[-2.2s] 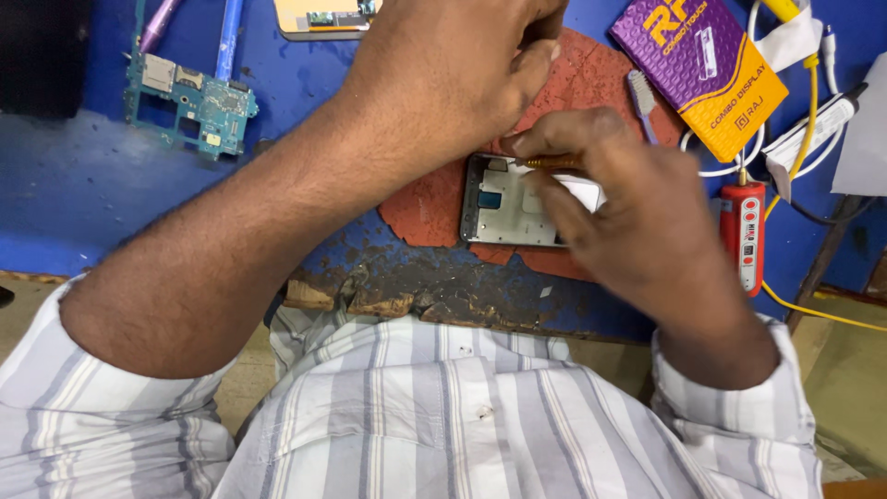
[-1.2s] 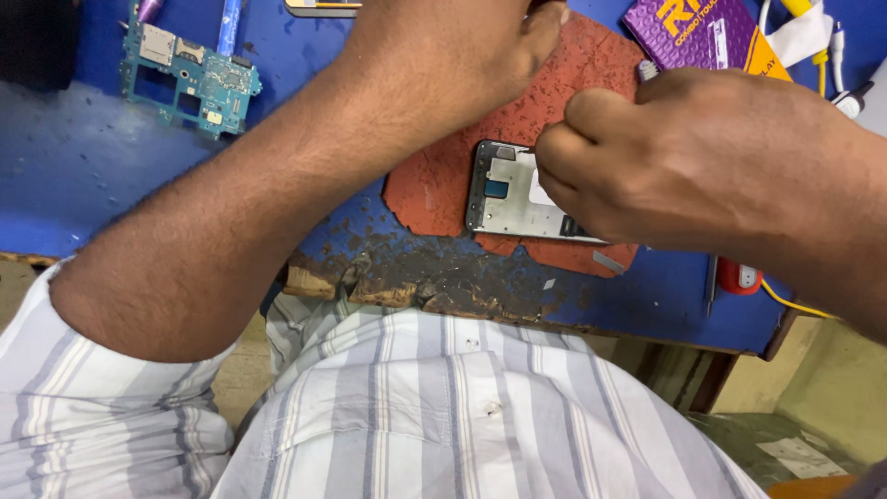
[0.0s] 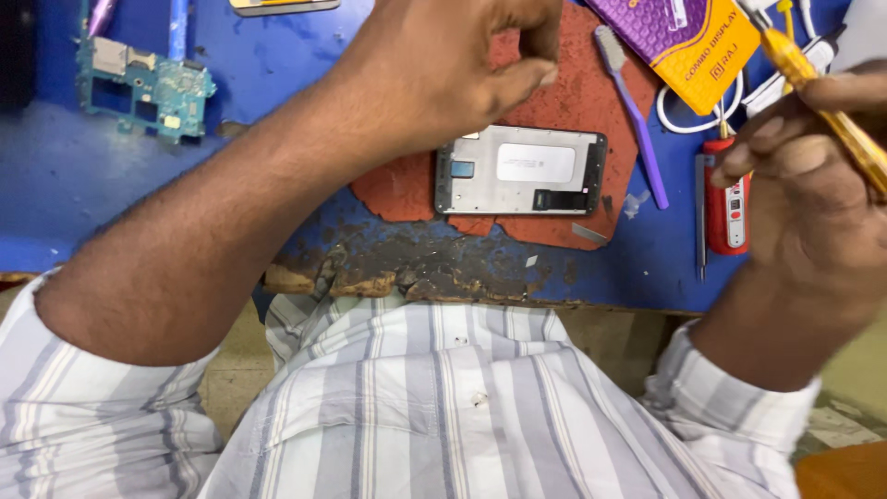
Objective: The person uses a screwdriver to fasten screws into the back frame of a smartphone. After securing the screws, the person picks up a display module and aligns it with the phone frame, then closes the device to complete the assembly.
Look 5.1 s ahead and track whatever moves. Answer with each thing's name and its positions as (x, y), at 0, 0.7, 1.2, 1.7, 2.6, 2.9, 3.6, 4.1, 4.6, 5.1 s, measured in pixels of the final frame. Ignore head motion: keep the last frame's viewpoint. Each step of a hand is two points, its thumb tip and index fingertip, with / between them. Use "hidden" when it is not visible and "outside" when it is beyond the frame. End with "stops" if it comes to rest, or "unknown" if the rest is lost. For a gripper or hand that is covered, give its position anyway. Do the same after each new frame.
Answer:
gold precision screwdriver: (820, 100) (694, 162) (676, 161) (711, 180) (599, 233) (565, 226) (584, 230) (583, 228) (577, 225) (571, 222)
left hand: (548, 73)/(533, 58) (534, 147)/(511, 132) (540, 151)/(513, 133) (529, 147)/(510, 130) (500, 180)/(505, 164) (499, 182)/(504, 166) (500, 177)/(499, 164) (497, 176)/(499, 163) (497, 174)/(497, 163) (508, 171)/(515, 160)
right hand: (793, 141)/(802, 103) (656, 171)/(724, 153) (645, 157)/(740, 158) (672, 166)/(775, 179) (579, 230)/(610, 225) (560, 243)/(599, 237) (550, 227)/(588, 220) (546, 228)/(586, 208) (545, 241)/(563, 222) (611, 247)/(603, 209)

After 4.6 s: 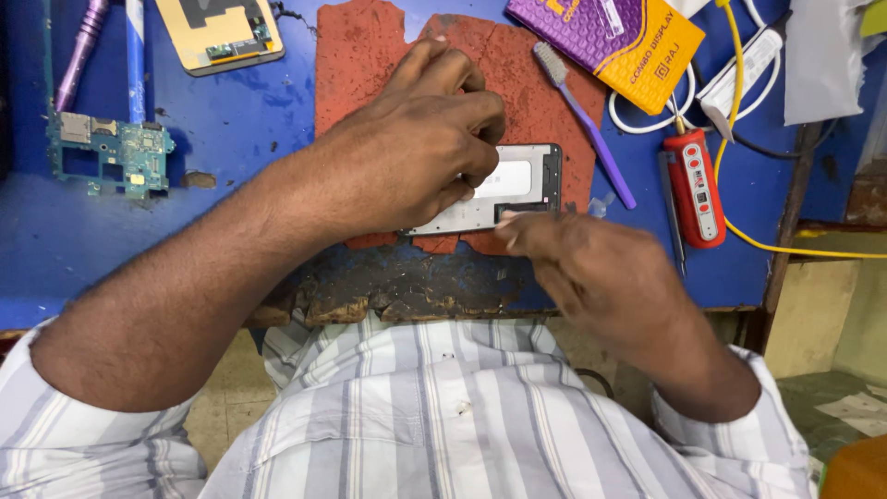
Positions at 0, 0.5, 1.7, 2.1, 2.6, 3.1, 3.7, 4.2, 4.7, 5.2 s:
gold precision screwdriver: (555, 232) (548, 230) hidden hidden hidden (697, 194) (625, 182) (619, 182) (656, 183) (519, 244)
left hand: (474, 190)/(473, 179) (483, 186)/(489, 174) (507, 172)/(518, 163) (529, 158)/(527, 149) (526, 146)/(521, 151) (536, 179)/(510, 145) (508, 196)/(486, 155) (506, 196)/(481, 157) (503, 181)/(483, 142) (483, 181)/(483, 158)
right hand: (523, 251)/(537, 232) (590, 251)/(576, 215) (617, 240)/(616, 235) (609, 235)/(618, 233) (573, 216)/(592, 219) (675, 229)/(690, 171) (579, 175)/(688, 161) (578, 176)/(672, 160) (610, 172)/(716, 158) (508, 248)/(527, 236)

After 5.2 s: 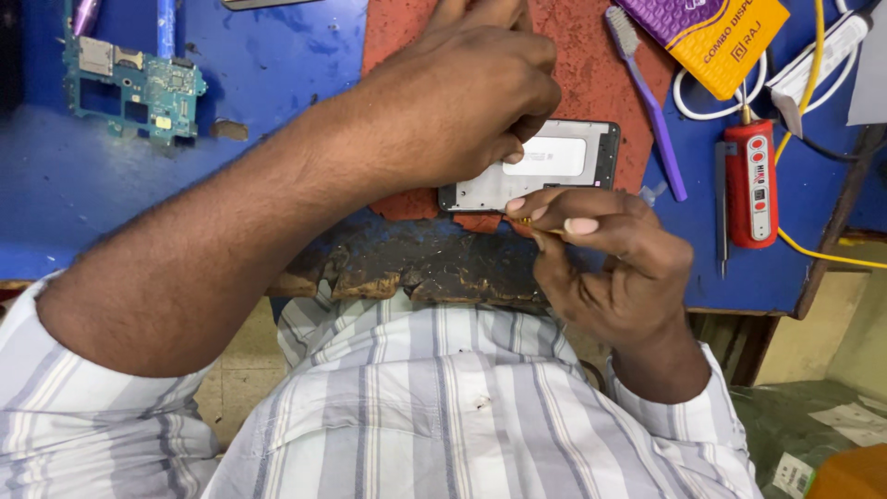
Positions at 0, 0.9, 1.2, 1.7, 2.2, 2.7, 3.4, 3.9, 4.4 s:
gold precision screwdriver: (552, 229) (520, 212) hidden hidden hidden (520, 206) (646, 177) (758, 150) (716, 148)
left hand: (514, 159)/(518, 135) (519, 153)/(534, 126) (516, 151)/(531, 129) (510, 154)/(518, 131) (520, 162)/(529, 134) (535, 155)/(549, 130) (547, 143)/(564, 128) (575, 102)/(568, 78) (551, 130)/(530, 95)
right hand: (537, 232)/(565, 222) (522, 224)/(553, 216) (512, 222)/(542, 220) (501, 228)/(526, 224) (514, 240)/(527, 234) (572, 236)/(552, 197) (576, 250)/(574, 233) (710, 174)/(740, 155) (687, 146)/(768, 140)

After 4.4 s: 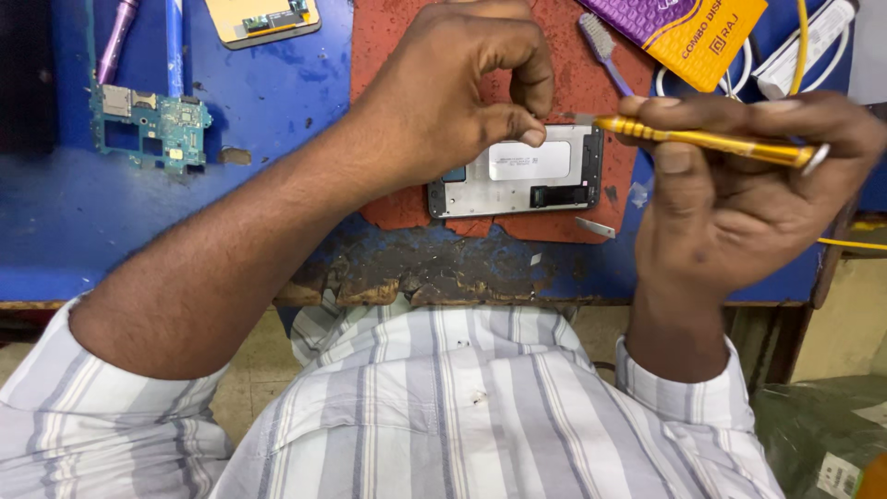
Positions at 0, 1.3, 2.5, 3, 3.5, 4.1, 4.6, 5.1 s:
gold precision screwdriver: (704, 141) (652, 135) (498, 218) (502, 214) (535, 214) (534, 216) (493, 220) (527, 221)
left hand: (545, 135)/(520, 103) (538, 147)/(524, 107) (527, 145)/(543, 117) (526, 142)/(539, 118) (532, 148)/(543, 116) (536, 150)/(537, 123) (532, 145)/(545, 117) (532, 139)/(544, 118)
right hand: (675, 141)/(756, 130) (616, 130)/(707, 118) (503, 241)/(524, 231) (499, 233)/(527, 222) (491, 219)/(524, 196) (490, 227)/(531, 198) (493, 232)/(513, 216) (488, 229)/(518, 200)

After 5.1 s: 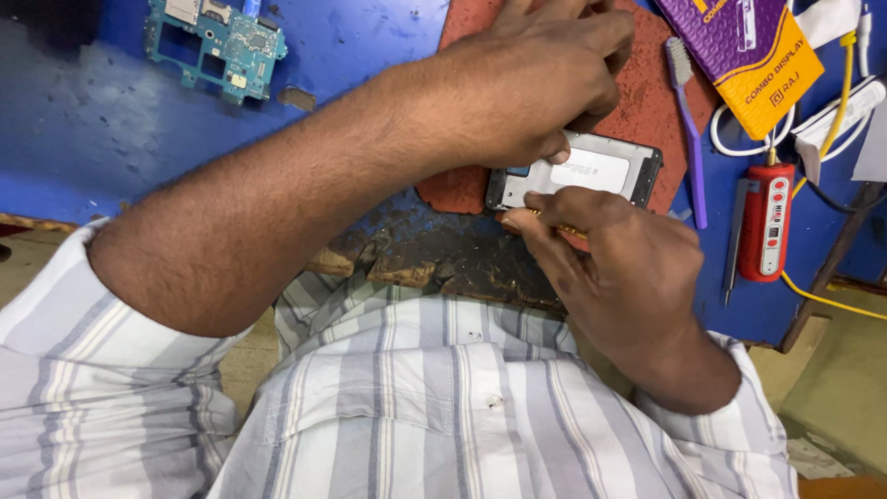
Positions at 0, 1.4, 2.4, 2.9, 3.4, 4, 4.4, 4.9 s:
gold precision screwdriver: (557, 226) (535, 219) (695, 192) (783, 177) (770, 244) (615, 150) (609, 145) (552, 144)
left hand: (559, 145)/(577, 128) (572, 157)/(592, 120) (594, 156)/(629, 114) unknown
right hand: (513, 227)/(556, 203) (606, 263)/(560, 226) (590, 237)/(591, 232) (779, 207)/(778, 201) (773, 235)/(795, 236) (603, 154)/(643, 129) (583, 143)/(623, 117) (624, 185)/(602, 130)

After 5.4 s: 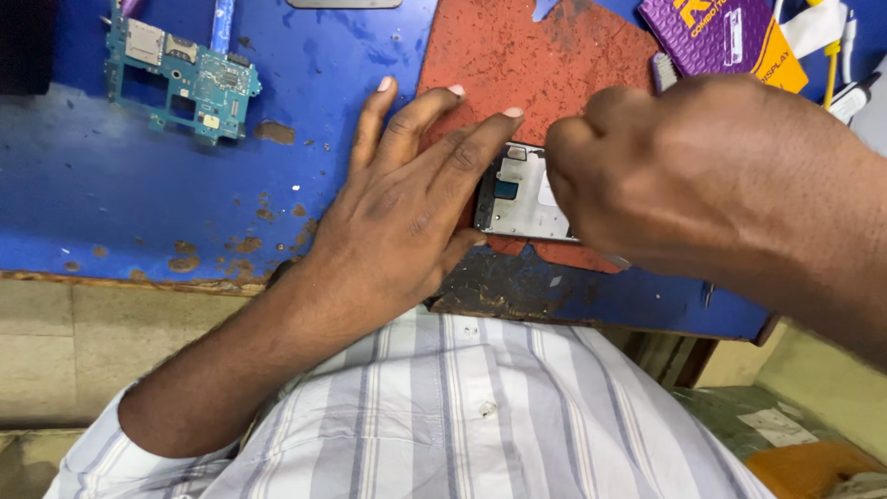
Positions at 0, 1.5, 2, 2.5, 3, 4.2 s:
gold precision screwdriver: hidden (747, 227) (689, 244) (679, 259) (683, 253) (696, 237)
left hand: (479, 234)/(508, 112) (446, 248)/(466, 125) (517, 248)/(515, 151) (531, 264)/(547, 187) (468, 275)/(488, 237) (462, 267)/(471, 198)
right hand: (603, 195)/(632, 151) (747, 241)/(760, 229) (684, 236)/(700, 232) (662, 247)/(686, 250) (666, 235)/(691, 239) (690, 232)/(705, 229)

